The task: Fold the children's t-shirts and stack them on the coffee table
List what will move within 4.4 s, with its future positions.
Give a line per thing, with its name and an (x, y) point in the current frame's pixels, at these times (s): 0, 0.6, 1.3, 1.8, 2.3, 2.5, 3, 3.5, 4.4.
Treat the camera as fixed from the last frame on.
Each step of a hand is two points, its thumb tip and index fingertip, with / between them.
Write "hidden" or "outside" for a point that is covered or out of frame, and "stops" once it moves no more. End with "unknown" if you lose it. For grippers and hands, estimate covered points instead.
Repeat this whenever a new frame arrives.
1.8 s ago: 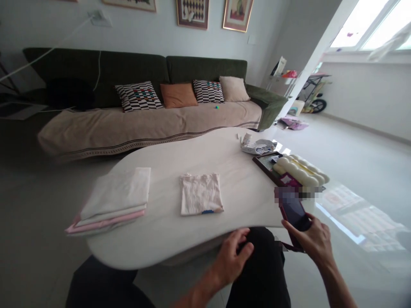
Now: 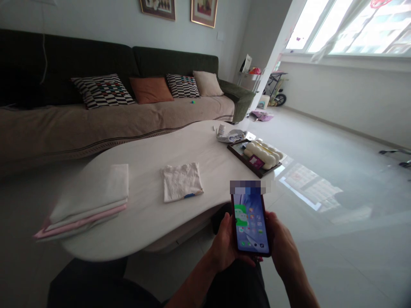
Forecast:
white t-shirt with colorful cartoon print: (182, 182) (182, 182) (182, 182) (182, 182) (182, 182) (182, 182) (182, 182) (180, 182) (185, 205)
smartphone in purple case with strap: (250, 220) (255, 225) (258, 227) (259, 228) (251, 201) (245, 181) (234, 168) stops
left hand: (227, 214)/(249, 212) (235, 220)/(257, 223) (239, 223)/(256, 222) (239, 222)/(262, 226) (238, 197)/(258, 198) (237, 189)/(243, 189) (170, 186)/(167, 177) (168, 184)/(162, 178) (160, 234)/(166, 231)
right hand: (270, 214)/(256, 216) (255, 211)/(259, 201) (252, 207)/(264, 198) (286, 202)/(265, 198) (242, 217)/(267, 192) (241, 194)/(256, 174) (235, 176)/(239, 162) (178, 180)/(179, 170) (185, 223)/(172, 217)

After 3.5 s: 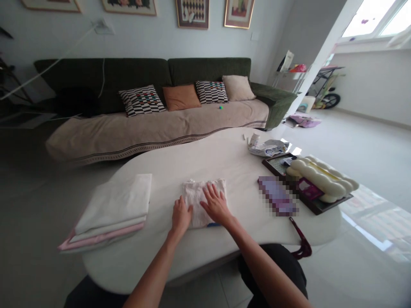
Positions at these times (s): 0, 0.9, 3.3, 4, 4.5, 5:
white t-shirt with colorful cartoon print: (204, 204) (209, 240) (235, 156) stops
white number 7 t-shirt with navy collar: (118, 201) (118, 201) (106, 207) (111, 200) (203, 227) (194, 223)
left hand: (190, 205)/(184, 196) (176, 281)/(184, 271) (132, 221)/(134, 213) (87, 165)/(103, 166) (187, 213)/(191, 205) (218, 236)/(216, 220)
right hand: (203, 203)/(204, 189) (209, 272)/(193, 258) (191, 243)/(189, 232) (179, 217)/(186, 193) (228, 218)/(229, 214) (211, 239)/(210, 222)

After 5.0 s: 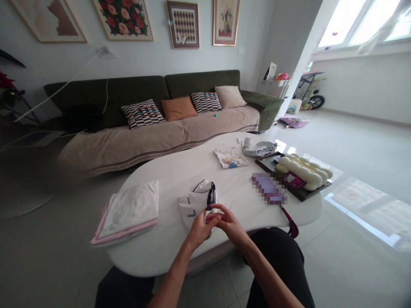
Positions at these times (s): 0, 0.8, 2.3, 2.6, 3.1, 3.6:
white number 7 t-shirt with navy collar: (200, 208) (193, 185) (199, 197) stops
left hand: (219, 218)/(217, 209) (165, 163)/(168, 157) (189, 179)/(190, 172) (193, 186)/(189, 177) (194, 201)/(192, 188) (200, 227)/(197, 211)
right hand: (214, 220)/(212, 209) (221, 149)/(219, 147) (207, 173)/(203, 169) (203, 183)/(203, 175) (205, 190)/(206, 180) (223, 202)/(224, 191)

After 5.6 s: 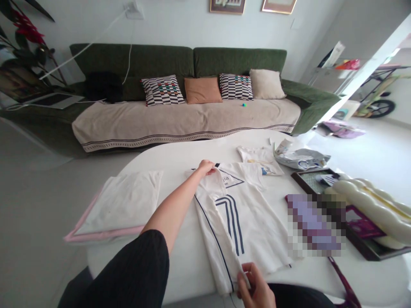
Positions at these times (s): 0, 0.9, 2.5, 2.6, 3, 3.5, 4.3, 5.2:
white number 7 t-shirt with navy collar: (239, 220) (232, 223) (225, 229) (216, 229) (218, 230) (217, 230) (213, 227) (213, 227)
left hand: (217, 165)/(217, 166) (208, 199)/(207, 184) (199, 177)/(206, 178) (196, 173)/(202, 177) (197, 178)/(198, 176) (194, 176)/(194, 175) (226, 177)/(221, 168) (196, 306)/(207, 251)

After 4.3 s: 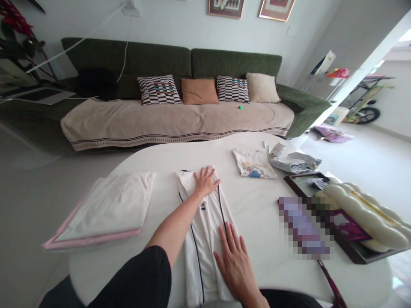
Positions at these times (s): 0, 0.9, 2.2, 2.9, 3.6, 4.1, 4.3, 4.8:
white number 7 t-shirt with navy collar: (209, 231) (209, 231) (204, 216) (201, 218) (195, 258) (199, 234) (217, 214) (215, 210)
left hand: (220, 180)/(215, 170) outside/(197, 257) (184, 193)/(185, 192) (196, 206)/(197, 192) (174, 246)/(171, 245) (191, 182)/(200, 187) (222, 185)/(219, 174) (212, 211)/(210, 193)
right hand: (216, 252)/(219, 228) (239, 306)/(222, 269) (221, 192)/(219, 186) (199, 210)/(203, 194) (211, 297)/(189, 271) (218, 245)/(209, 228) (225, 239)/(220, 235) (218, 213)/(224, 198)

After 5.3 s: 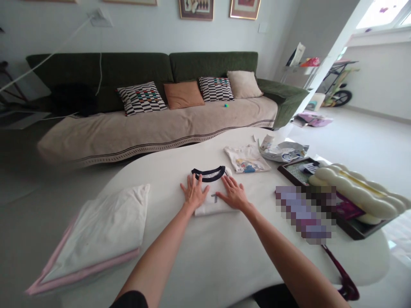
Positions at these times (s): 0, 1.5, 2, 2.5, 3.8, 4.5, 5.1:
white number 7 t-shirt with navy collar: (214, 191) (251, 144) (248, 158) stops
plain white t-shirt: (101, 231) (101, 231) (101, 231) (101, 231) (148, 230) (137, 285) outside
left hand: (209, 186)/(202, 175) (239, 153)/(237, 146) (242, 167)/(238, 163) (173, 201)/(173, 193) (131, 204)/(135, 200) outside unknown
right hand: (217, 193)/(221, 177) (264, 152)/(264, 144) (265, 158)/(264, 151) (238, 169)/(238, 162) (172, 200)/(172, 197) outside outside

